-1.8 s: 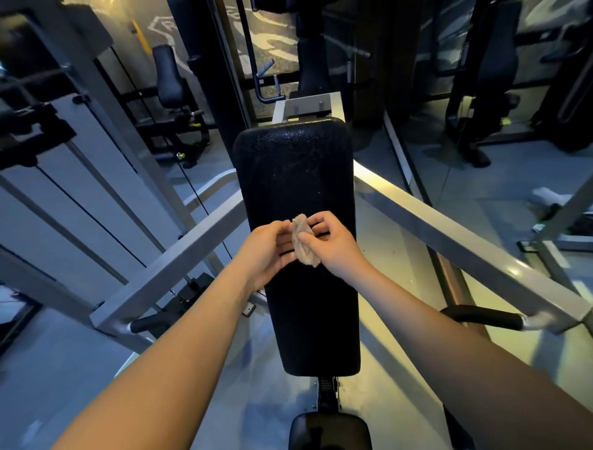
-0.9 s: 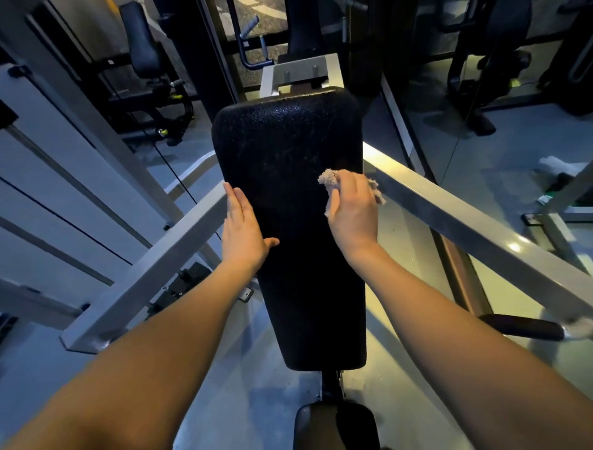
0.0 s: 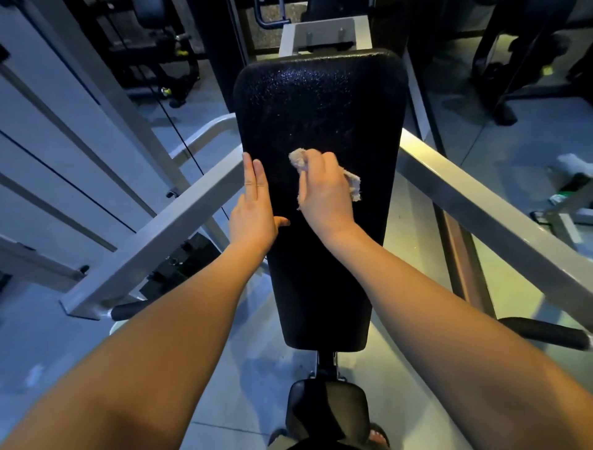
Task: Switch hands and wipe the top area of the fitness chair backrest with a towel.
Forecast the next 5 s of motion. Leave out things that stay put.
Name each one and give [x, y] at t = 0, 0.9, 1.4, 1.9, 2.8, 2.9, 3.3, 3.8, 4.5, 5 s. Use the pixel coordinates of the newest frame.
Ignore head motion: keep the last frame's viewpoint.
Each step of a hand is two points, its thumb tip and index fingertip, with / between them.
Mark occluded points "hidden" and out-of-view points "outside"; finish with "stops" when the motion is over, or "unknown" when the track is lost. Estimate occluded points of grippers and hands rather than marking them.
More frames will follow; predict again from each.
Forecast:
small crumpled beige towel: [322, 173] [320, 169] [364, 220] [372, 155] [404, 162] [407, 131] [404, 164] [411, 121] [399, 43] [370, 33]
left hand: [281, 220]/[252, 159] [277, 224]/[248, 161] [307, 216]/[254, 158] [339, 207]/[263, 165] [357, 195]/[266, 166] [355, 195]/[267, 167] stops
right hand: [305, 172]/[306, 163] [302, 215]/[289, 186] [362, 242]/[348, 218] [377, 160]/[371, 146] [419, 160]/[413, 145] [422, 120]/[417, 109] [407, 162]/[406, 170] [413, 106]/[406, 116] [410, 59]/[398, 43] [384, 34]/[371, 50]

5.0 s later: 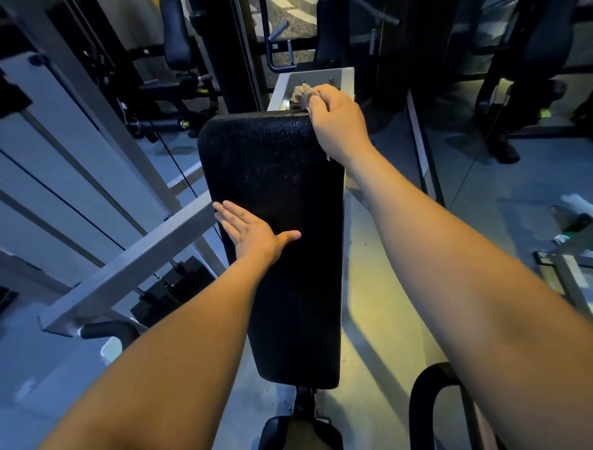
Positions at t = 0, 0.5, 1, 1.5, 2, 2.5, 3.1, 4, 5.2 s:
small crumpled beige towel: [306, 98] [329, 153] [305, 126] [315, 120] [287, 109] [327, 103] [344, 225] [293, 150] [290, 166]
right hand: [318, 100]/[309, 111] [334, 176]/[318, 152] [317, 138]/[304, 108] [304, 104]/[303, 101] [284, 114]/[277, 108] [335, 122]/[329, 102] [350, 225]/[345, 210] [303, 149]/[304, 114] [306, 168]/[291, 147]

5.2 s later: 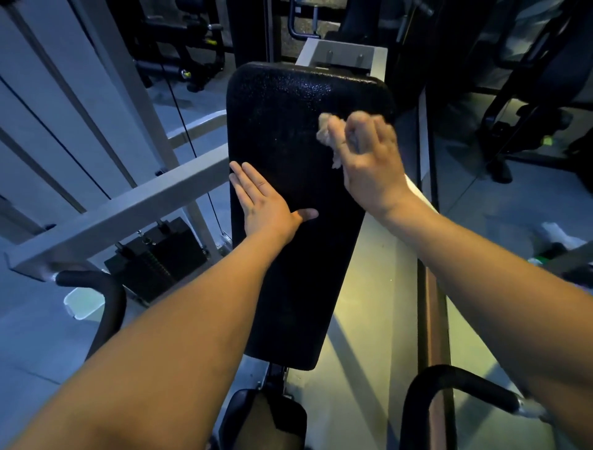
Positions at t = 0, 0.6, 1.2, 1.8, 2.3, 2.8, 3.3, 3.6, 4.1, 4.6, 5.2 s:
small crumpled beige towel: [330, 136] [321, 167] [310, 106] [280, 160] [267, 163] [258, 129] [247, 67] [244, 176] [249, 150] [235, 65] [218, 117]
left hand: [320, 209]/[242, 168] [320, 208]/[238, 166] [280, 195]/[218, 150] [274, 202]/[221, 154] [272, 204]/[220, 156] [271, 204]/[219, 155] [267, 204]/[219, 155] [269, 205]/[219, 156] [268, 206]/[220, 156] [266, 205]/[220, 156] [249, 212]/[224, 170]
right hand: [347, 142]/[337, 115] [333, 163]/[320, 145] [331, 99]/[324, 83] [271, 164]/[293, 170] [276, 162]/[273, 152] [269, 128]/[263, 111] [253, 67]/[257, 54] [253, 180]/[248, 164] [255, 146]/[254, 131] [239, 61]/[252, 62] [228, 123]/[224, 108]

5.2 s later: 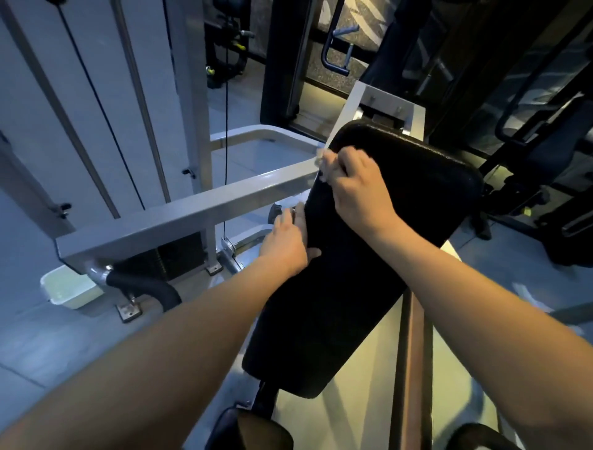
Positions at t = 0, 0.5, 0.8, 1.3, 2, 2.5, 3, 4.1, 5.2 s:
small crumpled beige towel: [324, 163] [299, 221] [323, 182] [325, 212] [368, 176] [369, 191] [442, 153] [396, 126] [405, 148]
left hand: [318, 248]/[299, 203] [253, 265]/[247, 275] [262, 263]/[256, 267] [282, 279]/[291, 240] [293, 248]/[305, 219] [309, 244]/[315, 204] [335, 191]/[336, 171] [323, 126]/[327, 137] [324, 127]/[330, 134]
right hand: [333, 170]/[331, 156] [306, 224]/[301, 212] [333, 186]/[331, 167] [339, 218]/[336, 195] [382, 174]/[378, 161] [388, 195]/[383, 176] [453, 171]/[459, 148] [412, 139]/[399, 131] [419, 170]/[415, 145]

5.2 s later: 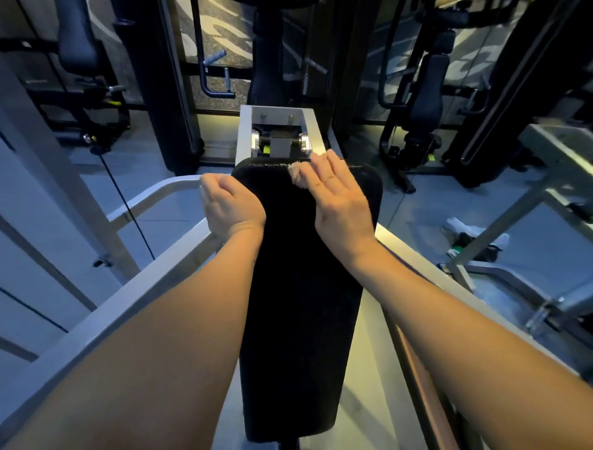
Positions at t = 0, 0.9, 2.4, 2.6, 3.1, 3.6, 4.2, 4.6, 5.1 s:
small crumpled beige towel: [298, 174] [249, 155] [257, 157] [225, 203] [236, 186] [199, 151] [259, 167] [234, 240] [229, 219]
left hand: [213, 181]/[224, 183] [215, 180]/[226, 187] [237, 150]/[252, 164] [219, 202]/[237, 217] [235, 181]/[237, 159] [176, 126]/[194, 142] [252, 154]/[262, 153] [220, 233]/[246, 245] [230, 213]/[230, 203]
right hand: [319, 189]/[307, 167] [258, 156]/[249, 157] [287, 157]/[292, 161] stops

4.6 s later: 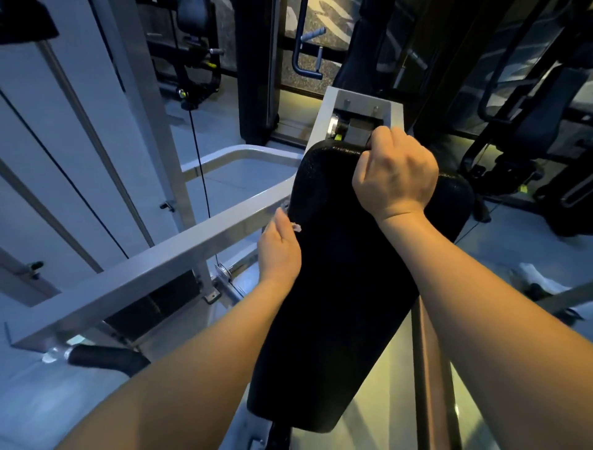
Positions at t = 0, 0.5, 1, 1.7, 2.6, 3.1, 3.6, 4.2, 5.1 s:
small crumpled beige towel: [290, 221] [292, 198] [311, 210] [289, 249] [338, 139] [283, 210] [287, 214] [315, 194] [339, 266]
left hand: [279, 210]/[301, 229] [296, 192]/[298, 183] [309, 236]/[303, 198] [284, 264]/[294, 238] [322, 145]/[333, 136] [284, 206]/[301, 222] [291, 229]/[304, 233] [306, 219]/[318, 184] [327, 280]/[334, 257]
right hand: [372, 148]/[379, 149] [374, 150]/[379, 153] [372, 149]/[378, 150] [373, 148]/[378, 151] [372, 147]/[378, 151] [373, 148]/[378, 151] [372, 149]/[378, 149] [389, 226]/[389, 197] [389, 262]/[385, 240]

